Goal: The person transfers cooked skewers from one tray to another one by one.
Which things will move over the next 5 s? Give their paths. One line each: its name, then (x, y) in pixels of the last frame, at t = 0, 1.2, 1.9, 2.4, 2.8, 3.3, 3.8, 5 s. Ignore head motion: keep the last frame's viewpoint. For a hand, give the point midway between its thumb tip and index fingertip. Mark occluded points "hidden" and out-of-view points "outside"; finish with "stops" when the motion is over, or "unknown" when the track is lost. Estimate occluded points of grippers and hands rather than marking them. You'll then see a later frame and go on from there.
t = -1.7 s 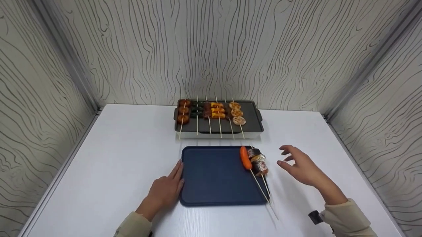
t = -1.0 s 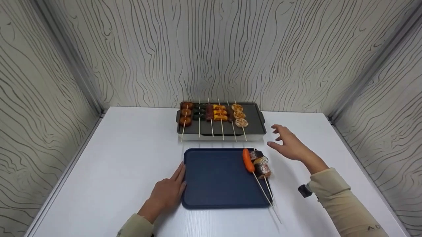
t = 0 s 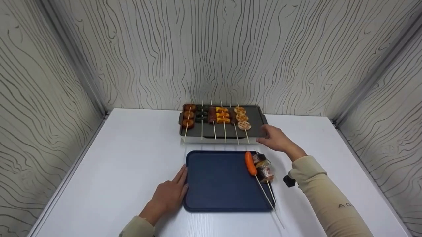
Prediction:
lotus root skewer: (242, 118) (242, 118) (247, 122) (249, 123) (252, 118) (260, 117) (266, 120) (269, 137)
right hand: (263, 140) (251, 141) (255, 144) (259, 148) (260, 144) (268, 146) (274, 150) (277, 170)

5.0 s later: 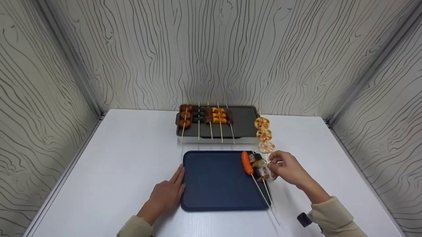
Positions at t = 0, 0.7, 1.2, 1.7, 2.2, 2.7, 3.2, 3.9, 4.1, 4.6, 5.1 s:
lotus root skewer: (265, 136) (261, 148) (254, 155) (248, 165) (244, 168) (241, 170) stops
right hand: (272, 169) (269, 181) (265, 190) (259, 199) (255, 201) (252, 202) (251, 202) (248, 201) (248, 201) (246, 201) (250, 191)

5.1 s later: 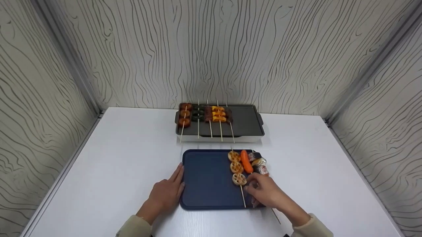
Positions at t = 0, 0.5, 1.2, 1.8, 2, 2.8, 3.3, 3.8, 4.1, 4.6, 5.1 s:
dark brown meat skewer: (229, 116) (229, 116) (229, 116) (229, 116) (229, 116) (229, 116) (229, 116) (231, 117) (233, 116) (245, 113) (256, 114)
right hand: (250, 190) (263, 167) (275, 139) (267, 132) (259, 134) (242, 139) (238, 141) (240, 140) (244, 142) (255, 143) (265, 148)

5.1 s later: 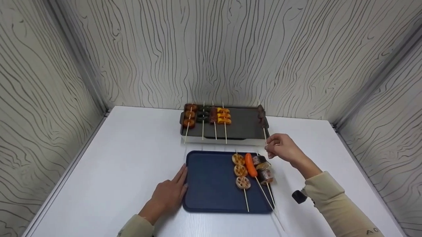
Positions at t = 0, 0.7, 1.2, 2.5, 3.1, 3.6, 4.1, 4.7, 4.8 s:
dark brown meat skewer: (262, 117) (266, 125) (262, 135) (233, 171) (233, 174) (229, 172) (232, 170) stops
right hand: (270, 152) (276, 163) (272, 175) (245, 209) (243, 212) (239, 209) (239, 203) stops

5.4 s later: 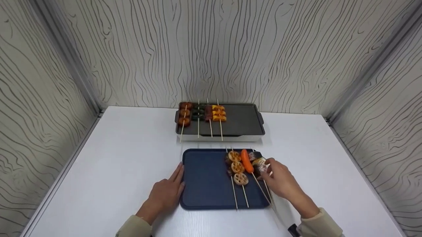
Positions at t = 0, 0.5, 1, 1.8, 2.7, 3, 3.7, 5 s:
left hand: (190, 181) (190, 181) (190, 181) (190, 180) (200, 168) (216, 156) (230, 131) (227, 138)
right hand: (267, 175) (274, 185) (272, 188) stops

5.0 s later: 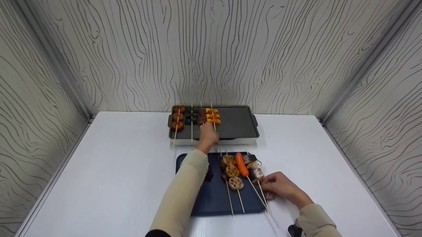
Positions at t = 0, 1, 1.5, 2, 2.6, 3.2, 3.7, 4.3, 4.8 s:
yellow pieces skewer with red sauce: (213, 117) (221, 110) (220, 119) (218, 134) (215, 155) (213, 168) stops
left hand: (221, 141) (226, 138) (224, 150) (222, 168) (221, 190) (220, 202) stops

